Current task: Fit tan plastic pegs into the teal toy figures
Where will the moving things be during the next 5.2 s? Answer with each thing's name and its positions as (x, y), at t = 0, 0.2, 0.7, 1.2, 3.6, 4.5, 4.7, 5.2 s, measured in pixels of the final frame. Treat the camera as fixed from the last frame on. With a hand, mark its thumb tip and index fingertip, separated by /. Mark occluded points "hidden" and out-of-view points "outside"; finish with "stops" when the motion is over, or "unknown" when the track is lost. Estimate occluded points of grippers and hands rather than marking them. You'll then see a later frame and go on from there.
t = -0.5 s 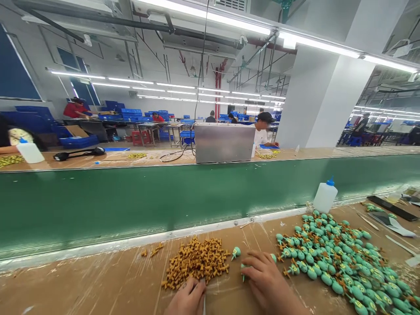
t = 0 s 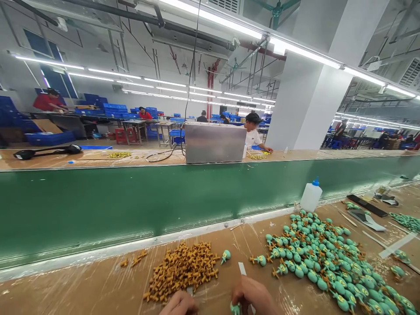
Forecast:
teal toy figure: (235, 309) (232, 308) outside outside hidden (251, 272) stops
teal toy figure: (226, 255) (226, 255) (226, 255) (226, 255) (227, 265) outside outside outside
tan plastic peg: hidden hidden outside outside hidden (242, 275) stops
right hand: (233, 305)/(230, 311) outside/(221, 309) outside outside (230, 268)/(220, 265) outside outside outside

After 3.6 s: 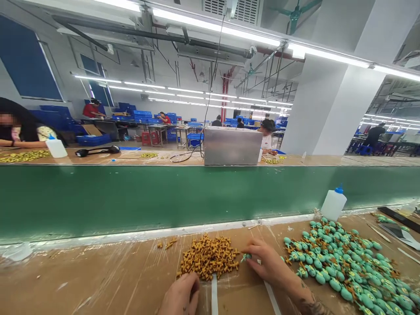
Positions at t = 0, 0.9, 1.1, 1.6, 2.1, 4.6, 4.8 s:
teal toy figure: (247, 256) (265, 305) outside (261, 306) (252, 300) (286, 276) (286, 276)
teal toy figure: hidden hidden hidden hidden hidden (270, 289) (264, 296)
tan plastic peg: hidden (234, 305) (234, 305) (238, 309) (240, 310) hidden hidden
left hand: (191, 290)/(199, 296) (240, 306)/(233, 305) (240, 310)/(233, 309) (244, 305)/(234, 308) (248, 309)/outside (225, 260)/(221, 264) (206, 259)/(202, 265)
right hand: (249, 260)/(239, 257) outside/(261, 303) outside outside/(257, 309) outside/(249, 304) (277, 298)/(265, 283) (271, 302)/(264, 294)

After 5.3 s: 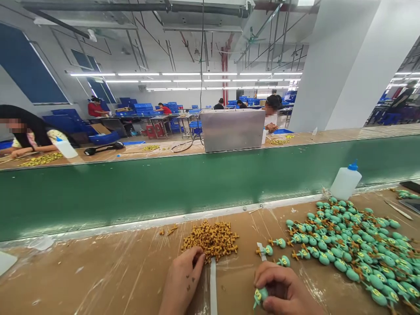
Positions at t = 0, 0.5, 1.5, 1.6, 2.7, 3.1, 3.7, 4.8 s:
teal toy figure: (260, 296) outside (256, 277) (255, 277) (269, 253) stops
teal toy figure: (213, 273) (213, 275) hidden hidden (230, 268) (245, 299) (262, 287) (257, 274)
tan plastic peg: hidden (231, 265) (243, 278) (244, 278) (259, 251) stops
left hand: (201, 253)/(205, 258) (233, 266)/(232, 266) (243, 278)/(239, 275) (244, 282)/(240, 278) (239, 267)/(234, 264) (256, 304)/(248, 253) (209, 260)/(215, 261) (236, 275)/(238, 279)
right hand: (265, 309)/(259, 290) outside (262, 285)/(258, 275) (261, 285)/(258, 275) (271, 253)/(269, 253) outside/(240, 296) (269, 295)/(259, 281) (262, 284)/(258, 272)

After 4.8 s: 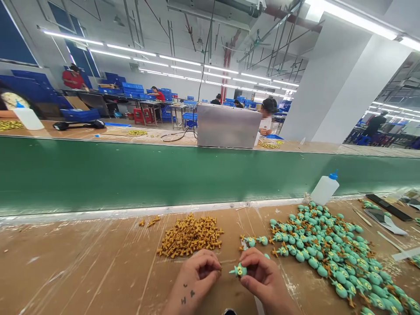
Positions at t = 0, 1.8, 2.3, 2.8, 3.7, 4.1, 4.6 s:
teal toy figure: (240, 270) (259, 247) (260, 250) stops
teal toy figure: hidden hidden hidden (247, 280) (238, 314) (242, 289) (240, 274)
tan plastic peg: hidden hidden hidden hidden (205, 255) (222, 274) (228, 277)
right hand: (245, 280)/(242, 269) (261, 250)/(257, 246) (262, 247)/(259, 248) (245, 292)/(236, 275) outside (247, 302)/(240, 288) (245, 282)/(242, 271)

